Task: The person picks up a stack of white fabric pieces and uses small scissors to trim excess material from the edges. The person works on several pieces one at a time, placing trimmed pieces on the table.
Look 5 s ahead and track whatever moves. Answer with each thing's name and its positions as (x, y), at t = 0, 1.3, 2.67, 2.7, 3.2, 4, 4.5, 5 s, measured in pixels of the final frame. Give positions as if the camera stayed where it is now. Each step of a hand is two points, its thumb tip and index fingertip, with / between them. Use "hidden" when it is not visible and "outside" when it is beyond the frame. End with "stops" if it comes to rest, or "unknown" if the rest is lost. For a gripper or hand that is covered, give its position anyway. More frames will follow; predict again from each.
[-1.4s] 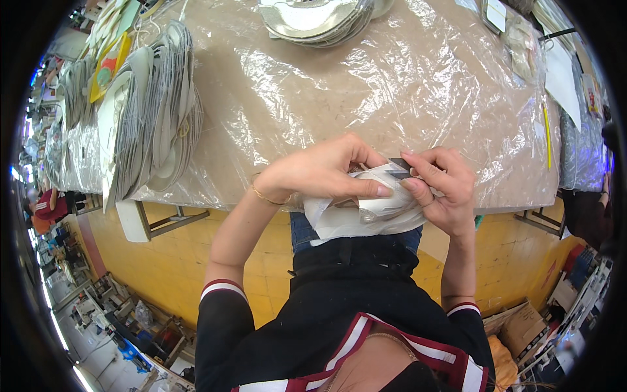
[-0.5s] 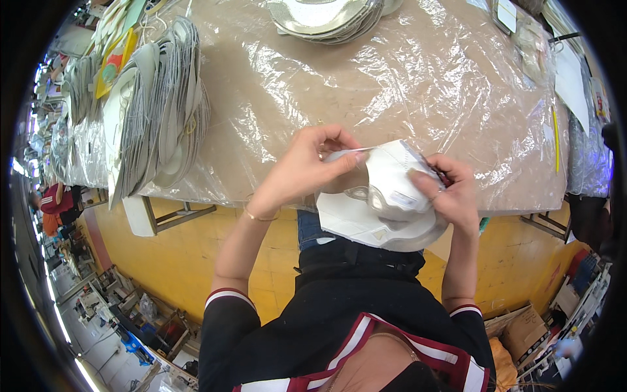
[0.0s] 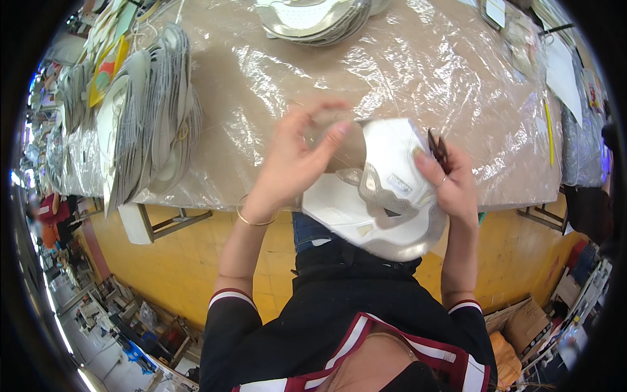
white and gold shoe upper: (384, 194) (381, 159) (380, 140) (381, 135) (380, 139) (369, 139) (371, 147) (376, 133)
small thread scissors: (439, 153) (447, 127) (465, 163) (463, 159) (453, 166) (435, 164) (433, 160) (445, 147)
left hand: (339, 114)/(338, 108) (399, 180)/(404, 158) (396, 144)/(392, 136) (397, 142)/(392, 134) (391, 148)/(390, 136) (378, 149)/(377, 141) (380, 163)/(384, 148) (390, 142)/(396, 137)
right hand: (415, 156)/(410, 151) (425, 129)/(416, 123) (459, 162)/(458, 132) (457, 168)/(456, 136) (447, 175)/(448, 145) (431, 169)/(427, 146) (434, 168)/(422, 138) (447, 152)/(438, 130)

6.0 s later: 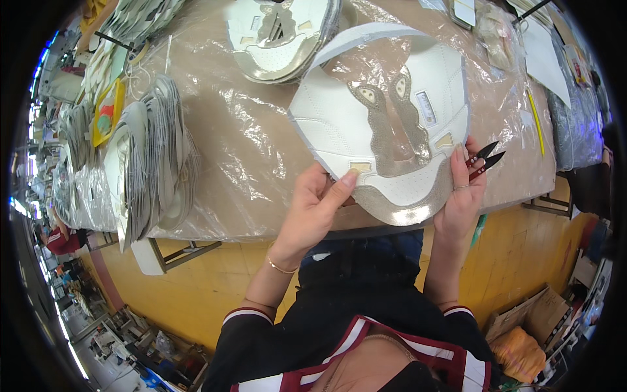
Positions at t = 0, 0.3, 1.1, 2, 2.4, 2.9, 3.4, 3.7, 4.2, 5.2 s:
white and gold shoe upper: (387, 132) (381, 135) (383, 134) (392, 199) (355, 244) (344, 239) (344, 246) (343, 246) (340, 244) (368, 200)
small thread scissors: (482, 161) (476, 157) (479, 160) (465, 197) (422, 174) (412, 194) (405, 209) (404, 209) (403, 200) hidden
left hand: (350, 174)/(355, 153) (347, 176)/(355, 155) (346, 180)/(356, 152) (365, 212)/(372, 182) (348, 227)/(358, 218) (336, 212)/(353, 204) (338, 225)/(371, 208) (342, 225)/(375, 208) (349, 218)/(378, 201) (340, 174)/(364, 140)
right hand: (457, 152)/(459, 133) (453, 151)/(454, 132) (455, 152)/(458, 133) (455, 204)/(474, 164) (422, 190)/(417, 157) (412, 208)/(410, 174) (402, 219)/(398, 189) (402, 220)/(398, 194) (402, 208)/(400, 186) (410, 203)/(398, 185)

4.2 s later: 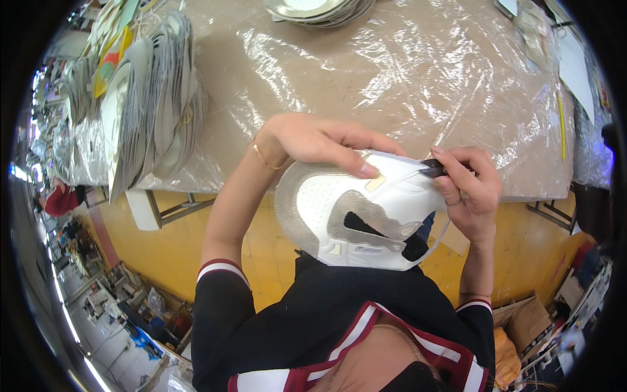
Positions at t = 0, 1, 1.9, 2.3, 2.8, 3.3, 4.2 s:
white and gold shoe upper: (358, 208) (399, 162) (402, 170) (386, 171) (385, 175) (397, 148) (389, 152)
small thread scissors: (434, 169) hidden hidden (484, 145) (466, 158) (462, 143) (439, 117)
left hand: (374, 178)/(405, 166) (373, 126)/(400, 96) (387, 138)/(411, 111) (352, 148)/(374, 120) (346, 150)/(366, 125) (371, 114)/(381, 77) (426, 102)/(422, 95)
right hand: (431, 177)/(433, 152) (435, 175)/(425, 153) (415, 190)/(410, 175) (488, 154)/(480, 133) (468, 167)/(461, 145) (454, 140)/(454, 126) (441, 127)/(446, 115)

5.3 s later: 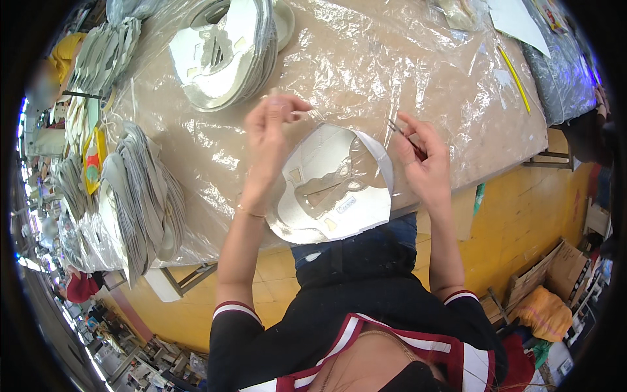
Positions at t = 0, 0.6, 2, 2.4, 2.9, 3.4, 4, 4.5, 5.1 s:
white and gold shoe upper: (329, 186) (412, 127) (446, 77) stops
small thread scissors: (408, 140) (483, 89) outside (329, 104) (271, 50) (264, 12) (391, 148) (368, 201) (374, 222)
white and gold shoe upper: (216, 53) (216, 53) (180, 44) (321, 180) (316, 188) (323, 187) (326, 200) (339, 229) (335, 266)
stack of white shoe uppers: (223, 56) (223, 56) (223, 56) (223, 56) (226, 49) (195, 59) (242, 87) stops
left hand: (278, 93)/(297, 112) (274, 214)/(260, 207) (297, 220)/(286, 210) (274, 214)/(275, 183) (289, 217)/(282, 196) (292, 219)/(284, 198) (324, 175)/(302, 141) (333, 212)/(315, 205) (341, 237)/(335, 225)
right hand: (396, 138)/(398, 118) (471, 87)/(465, 65) outside (316, 122)/(315, 107) (234, 67)/(253, 60) (232, 48)/(242, 35) (394, 156)/(386, 134) (379, 212)/(363, 185) (383, 226)/(370, 211)

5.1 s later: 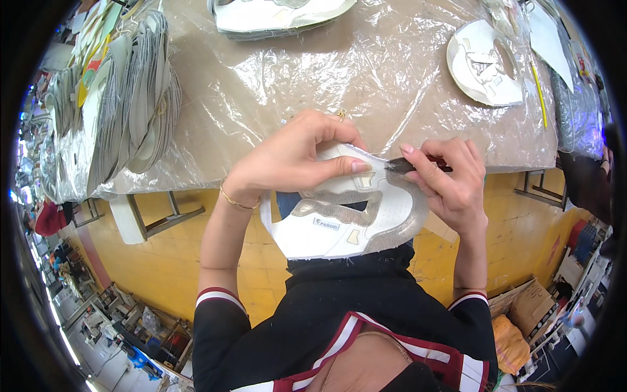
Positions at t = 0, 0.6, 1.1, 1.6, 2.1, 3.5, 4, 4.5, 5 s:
small thread scissors: (404, 166) (405, 176) (401, 179) (399, 190) (395, 196) (421, 213) (402, 207) (395, 168) (393, 169)
white and gold shoe upper: (345, 211) (352, 209) (350, 211) (383, 212) (389, 219) (364, 226) (370, 221) (359, 221) (357, 224)
left hand: (367, 170)/(359, 158) (368, 186)/(365, 177) (368, 188)/(364, 180) (371, 211)/(368, 190) (379, 215)/(370, 192) (357, 212)/(363, 197) (366, 209)/(371, 197) (380, 191)/(378, 179) (381, 197)/(381, 189)
right hand: (409, 175)/(405, 148) (410, 187)/(405, 165) (407, 190)/(403, 166) (412, 202)/(398, 178) (405, 209)/(394, 189) (432, 216)/(398, 199) (412, 207)/(387, 191) (397, 186)/(397, 146) (393, 181)/(393, 153)

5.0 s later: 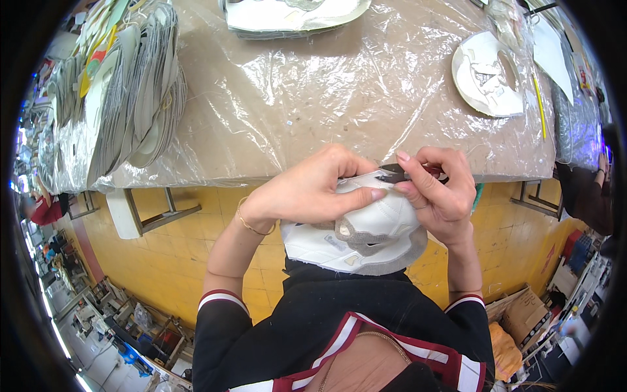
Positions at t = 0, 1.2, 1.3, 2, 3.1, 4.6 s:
small thread scissors: (397, 174) (457, 170) (458, 168) (413, 63) hidden (476, 133)
white and gold shoe upper: (359, 227) (375, 187) (376, 185) (409, 94) (369, 113) (378, 87)
left hand: (384, 201)/(384, 194) (393, 156)/(388, 151) (394, 157)/(391, 141) (386, 56)/(397, 54) (324, 77)/(347, 73) (348, 115)/(355, 103)
right hand: (396, 186)/(398, 159) (429, 165)/(434, 138) (422, 168)/(428, 144) (416, 79)/(425, 47) (420, 88)/(434, 75) (455, 117)/(449, 112)

